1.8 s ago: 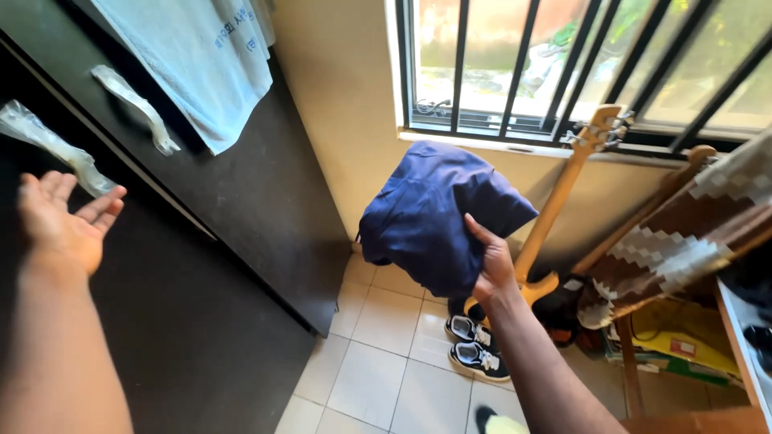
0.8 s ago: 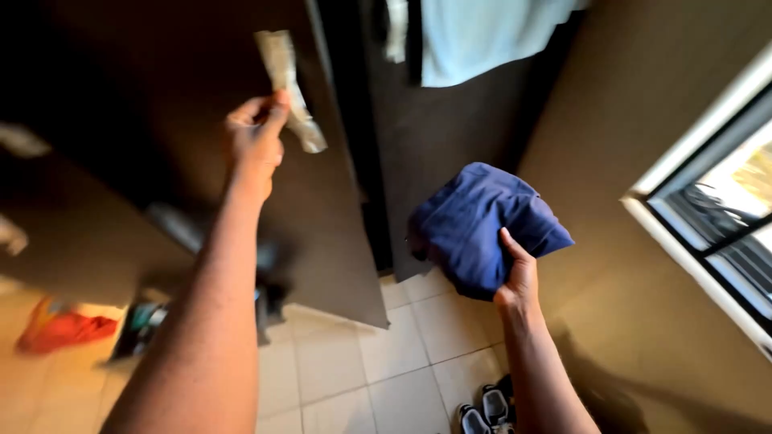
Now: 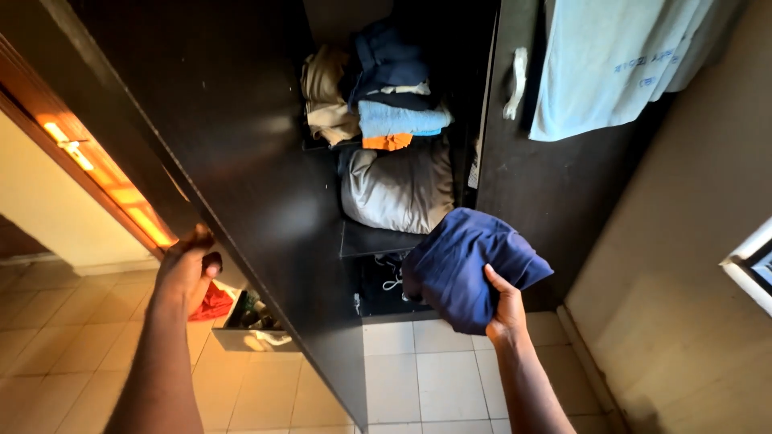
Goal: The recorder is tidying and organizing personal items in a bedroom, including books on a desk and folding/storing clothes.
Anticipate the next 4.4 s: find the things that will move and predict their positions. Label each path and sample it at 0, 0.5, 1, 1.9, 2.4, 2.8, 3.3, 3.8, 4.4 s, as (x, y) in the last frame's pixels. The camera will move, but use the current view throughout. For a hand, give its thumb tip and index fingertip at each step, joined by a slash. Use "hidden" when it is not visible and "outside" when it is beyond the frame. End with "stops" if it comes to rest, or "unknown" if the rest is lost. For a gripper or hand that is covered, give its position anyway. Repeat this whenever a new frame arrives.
folded navy blue garment: (473, 268) (458, 293) (430, 250) (377, 115) (334, 61) (334, 67) (343, 68) stops
dark wardrobe door with wrapped handle: (259, 193) (192, 111) (192, 111) (192, 111) (192, 111) (192, 111) (192, 111) (192, 111) (305, 202)
left hand: (210, 231)/(221, 228) (327, 357)/(331, 369) (363, 239)/(381, 237) (349, 129)/(335, 125) (307, 98)/(321, 121) (314, 120)/(321, 123) (324, 154)/(326, 161) (310, 220)/(312, 224) (293, 370)/(321, 352)
right hand: (489, 266)/(476, 262) (480, 287)/(464, 284) (458, 247)/(442, 251) (396, 115)/(397, 104) (347, 52)/(358, 44) (345, 74)/(361, 64) (359, 115)/(362, 100) (309, 146)/(306, 113) (217, 254)/(253, 185)

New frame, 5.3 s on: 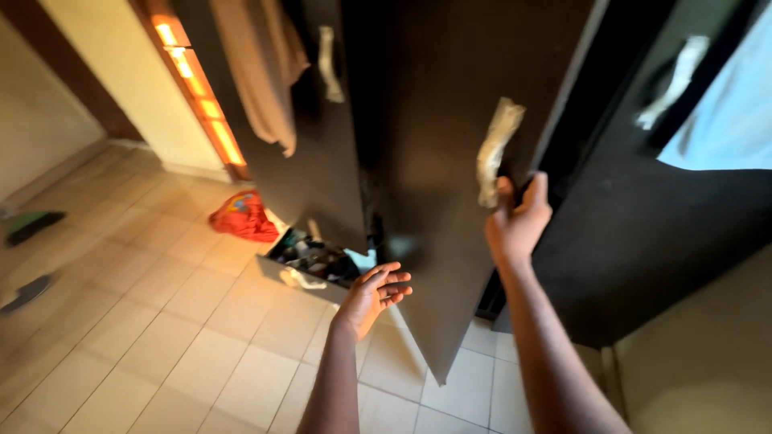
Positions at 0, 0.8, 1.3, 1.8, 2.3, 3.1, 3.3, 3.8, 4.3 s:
dark wardrobe door with wrapped handle: (452, 163) (488, 124) (488, 124) hidden hidden hidden hidden hidden hidden
left hand: (384, 269)/(397, 265) (373, 228)/(385, 228) (160, 238)/(197, 224) outside/(2, 320) outside outside outside outside outside
right hand: (504, 177)/(515, 186) (487, 240)/(489, 240) (288, 205)/(267, 217) (123, 236)/(105, 254) outside outside outside unknown

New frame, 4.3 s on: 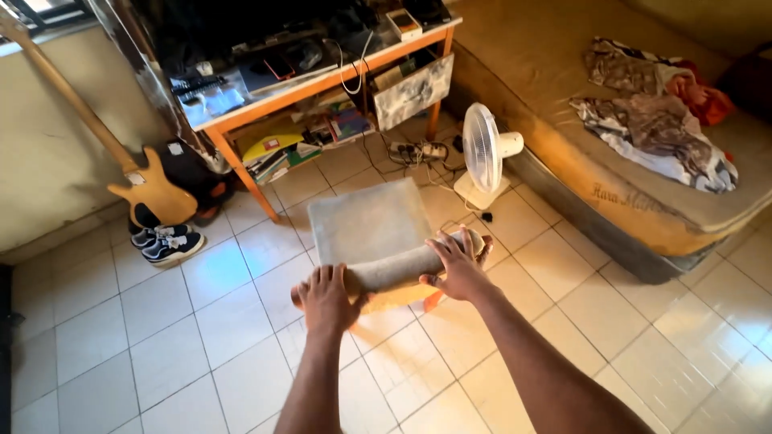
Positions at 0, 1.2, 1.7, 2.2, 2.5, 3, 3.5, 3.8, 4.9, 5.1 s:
wooden chair with grey padding: (380, 263) (368, 182) (363, 167) (380, 194) (387, 201) (377, 189) (359, 162) (343, 141) (321, 104) (324, 105)
left hand: (373, 299)/(343, 264) (366, 185)/(335, 168) (334, 182)/(320, 154) (347, 224)/(352, 198) (354, 235)/(361, 206) (337, 213)/(345, 191) (328, 184)/(337, 164) (303, 161)/(312, 140) (283, 100)/(285, 77) (283, 100)/(287, 84)
right hand: (421, 279)/(429, 239) (408, 172)/(401, 141) (386, 146)/(385, 119) (419, 189)/(414, 157) (424, 203)/(425, 166) (408, 198)/(415, 159) (399, 162)/(396, 132) (369, 141)/(371, 113) (338, 81)/(336, 57) (343, 86)/(338, 64)

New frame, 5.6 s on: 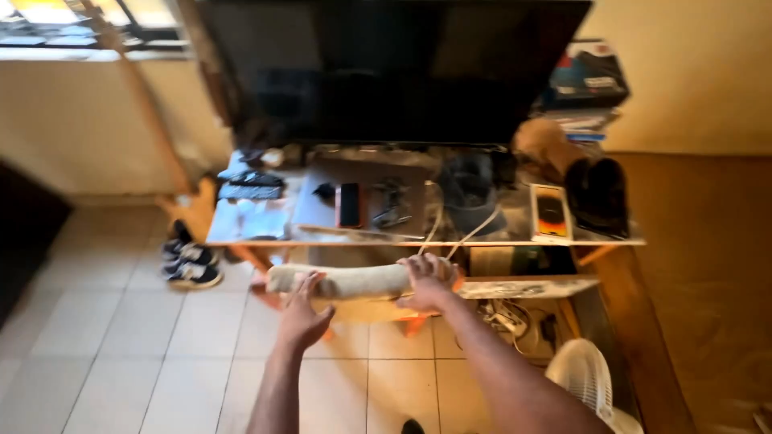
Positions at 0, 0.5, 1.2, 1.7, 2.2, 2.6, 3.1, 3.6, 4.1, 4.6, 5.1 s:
left hand: (331, 311)/(318, 273) outside unknown
right hand: (395, 309)/(396, 260) (302, 330)/(316, 298) outside outside unknown

